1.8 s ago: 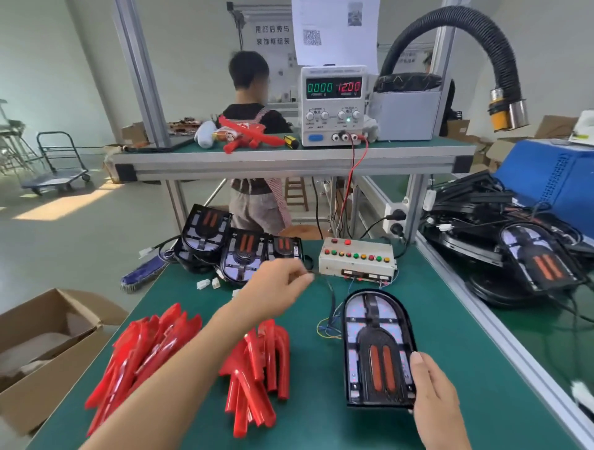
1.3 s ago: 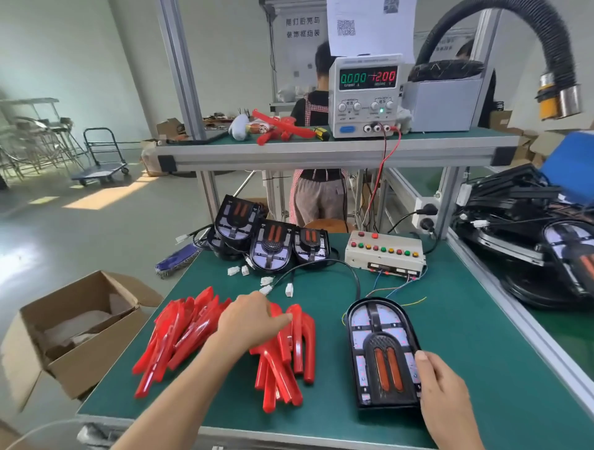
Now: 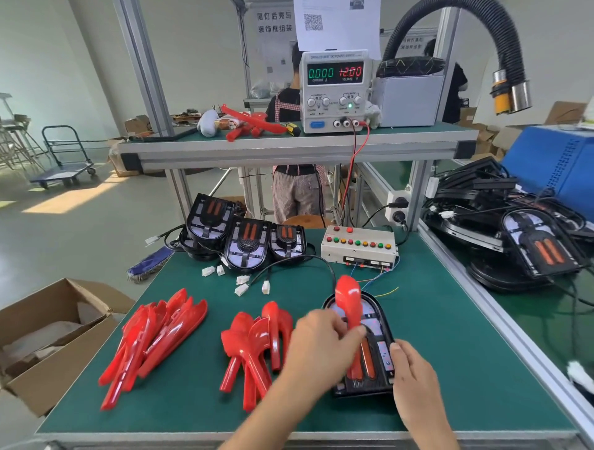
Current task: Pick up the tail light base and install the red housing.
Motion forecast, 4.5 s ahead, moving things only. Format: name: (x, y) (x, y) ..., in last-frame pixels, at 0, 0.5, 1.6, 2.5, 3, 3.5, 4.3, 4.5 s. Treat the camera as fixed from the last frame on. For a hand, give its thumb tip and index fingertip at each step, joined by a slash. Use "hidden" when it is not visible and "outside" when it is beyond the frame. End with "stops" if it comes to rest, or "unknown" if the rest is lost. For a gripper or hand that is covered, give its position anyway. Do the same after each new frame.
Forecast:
red curved housing: (352, 320) (378, 321) (377, 331) (384, 336) (386, 339) (381, 334) (383, 325) (384, 325)
left hand: (361, 327)/(343, 345) (386, 326)/(369, 336) (359, 274)/(346, 279) (375, 285)/(368, 305) (371, 302)/(372, 305) (366, 299)/(361, 299) (358, 289)/(361, 295) (357, 291)/(360, 296)
right hand: (392, 345)/(375, 348) (398, 347)/(379, 345) (385, 349)/(375, 337) (380, 299)/(365, 300) (380, 304)/(368, 302) (388, 317)/(369, 318) (403, 345)/(378, 352) (398, 352)/(378, 344)

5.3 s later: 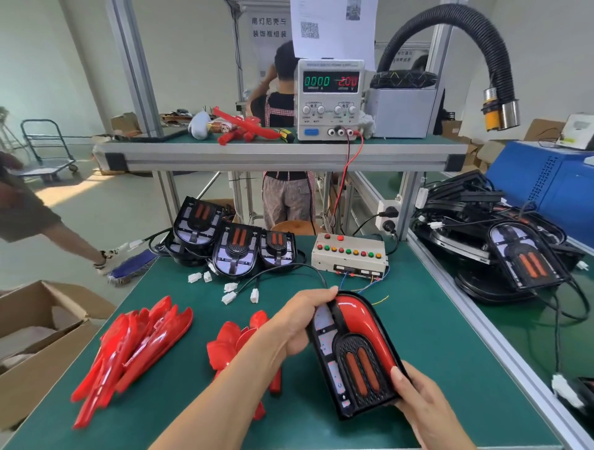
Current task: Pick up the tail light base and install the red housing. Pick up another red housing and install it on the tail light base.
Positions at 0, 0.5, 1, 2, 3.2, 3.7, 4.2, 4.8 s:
black tail light base: (355, 354) (361, 353) hidden hidden hidden (369, 344) stops
red curved housing: (373, 334) (379, 333) hidden hidden hidden (386, 325) stops
red curved housing: (109, 369) (109, 369) (109, 369) hidden hidden (325, 318) (342, 321) (345, 322)

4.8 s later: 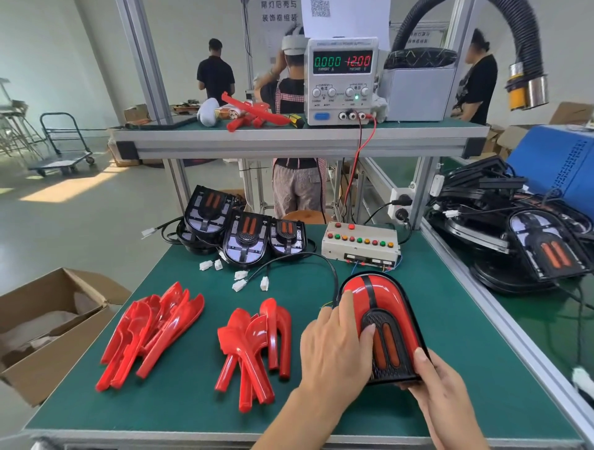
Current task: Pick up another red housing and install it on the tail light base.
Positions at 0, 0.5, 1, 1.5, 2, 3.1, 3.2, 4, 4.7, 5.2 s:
black tail light base: (381, 329) (381, 330) (384, 327) (379, 320) (375, 330) (371, 316) (371, 318) (374, 320) (371, 319) (367, 324)
red curved housing: (400, 315) (401, 315) (403, 310) (396, 302) (391, 315) (385, 297) (385, 299) (388, 300) (385, 300) (383, 306)
red curved housing: (355, 311) (357, 322) (360, 327) (357, 321) (355, 330) (348, 320) (348, 322) (349, 325) (345, 326) (343, 329)
left hand: (373, 326)/(354, 300) (362, 313)/(350, 283) (371, 318)/(368, 314) (377, 318)/(364, 313) (351, 321)/(359, 336) (359, 317)/(354, 317) (359, 321)/(354, 317) (331, 294)/(349, 300) (328, 298)/(346, 299) (327, 297)/(342, 299)
right hand: (414, 353)/(392, 346) (416, 350)/(392, 346) (425, 347)/(403, 335) (373, 364)/(389, 346) (367, 368)/(370, 366) (373, 346)/(364, 364) (371, 349)/(364, 360) (374, 361)/(375, 353) (371, 360)/(372, 350) (371, 354)/(377, 356)

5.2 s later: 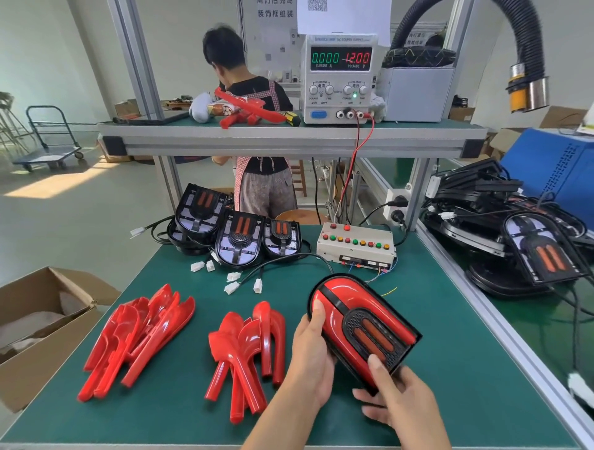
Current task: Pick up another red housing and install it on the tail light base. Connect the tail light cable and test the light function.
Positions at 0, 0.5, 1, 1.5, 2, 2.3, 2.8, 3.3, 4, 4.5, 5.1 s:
black tail light base: (364, 329) (373, 343) (376, 346) (378, 349) (376, 349) (377, 349) (377, 349) (394, 346) (468, 351) (469, 350) (465, 345)
red curved housing: (380, 311) (398, 340) (399, 341) (403, 345) (402, 346) (403, 345) (403, 345) (418, 332) (487, 339) (489, 337) (484, 331)
red curved housing: (339, 334) (347, 344) (350, 344) (350, 348) (350, 346) (351, 342) (351, 342) (366, 337) (442, 339) stops
black tail light cable with white plug: (283, 255) (283, 255) (283, 255) (283, 255) (283, 255) (283, 255) (283, 255) (283, 255) (283, 255) (336, 270) (343, 257)
left hand: (323, 301)/(338, 303) (351, 307)/(359, 305) (364, 305)/(365, 302) (366, 313)/(368, 305) (360, 319)/(361, 311) (357, 363)/(360, 337) (358, 365)/(345, 358) (378, 355)/(373, 350) (280, 276)/(271, 273) (231, 287)/(233, 277) (254, 261)/(259, 260)
right hand: (368, 361)/(373, 362) (349, 293)/(349, 288) (358, 298)/(355, 296) (360, 307)/(359, 296) (362, 301)/(362, 296) (362, 325)/(362, 294) (361, 323)/(365, 295) (413, 372)/(410, 353) (490, 367)/(483, 375) (487, 351)/(484, 375) (484, 336)/(485, 326)

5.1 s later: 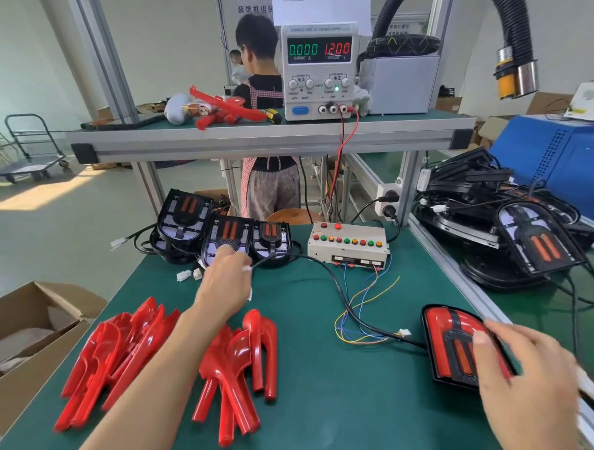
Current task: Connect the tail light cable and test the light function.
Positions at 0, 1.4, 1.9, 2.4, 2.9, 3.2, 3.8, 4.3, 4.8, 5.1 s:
red curved housing: (438, 341) (429, 349) stops
black tail light cable with white plug: (325, 269) (394, 313) (389, 316) (391, 318) (438, 294) (440, 296) (421, 290) (416, 282) stops
colored test wires with white connector: (366, 325) (352, 274) (355, 286) (359, 288) (362, 291) (360, 293) (346, 297) (327, 314) stops
left hand: (240, 268)/(245, 267) (345, 270)/(347, 279) (352, 276)/(352, 292) (354, 293)/(354, 282) (356, 293)/(355, 289) (358, 296)/(351, 291) (340, 297)/(339, 291) (329, 259)/(330, 256) (321, 254)/(320, 237) (321, 256)/(320, 238)
right hand: (483, 339)/(483, 326) (390, 288)/(391, 295) (373, 283)/(371, 292) (374, 282)/(374, 293) (371, 288)/(373, 304) (368, 286)/(370, 302) (359, 334)/(365, 310) (363, 361)/(357, 334) (361, 359)/(356, 334) (359, 358)/(353, 339)

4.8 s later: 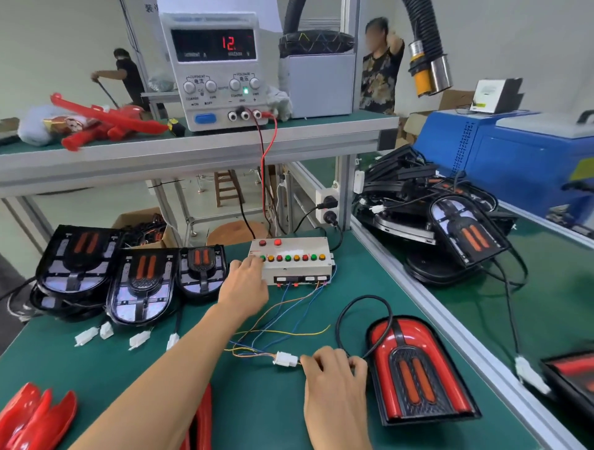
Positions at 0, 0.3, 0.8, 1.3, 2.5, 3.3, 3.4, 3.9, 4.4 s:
colored test wires with white connector: (269, 351) (269, 351) (269, 351) (269, 351) (269, 351) (269, 351) (269, 351) (269, 351) (287, 354)
left hand: (261, 279)/(258, 259) (261, 282)/(259, 260) (259, 282)/(259, 262) (263, 283)/(268, 254) (278, 275)/(283, 251) (300, 284)/(313, 252) (300, 283)/(314, 252) (298, 288)/(307, 276) (291, 362)/(294, 355)
right hand: (317, 399)/(307, 372) (314, 400)/(305, 379) (312, 403)/(304, 382) (320, 397)/(308, 378) (321, 391)/(308, 376) (313, 394)/(306, 376) (313, 400)/(306, 378) (319, 392)/(309, 377) (304, 376)/(306, 346)

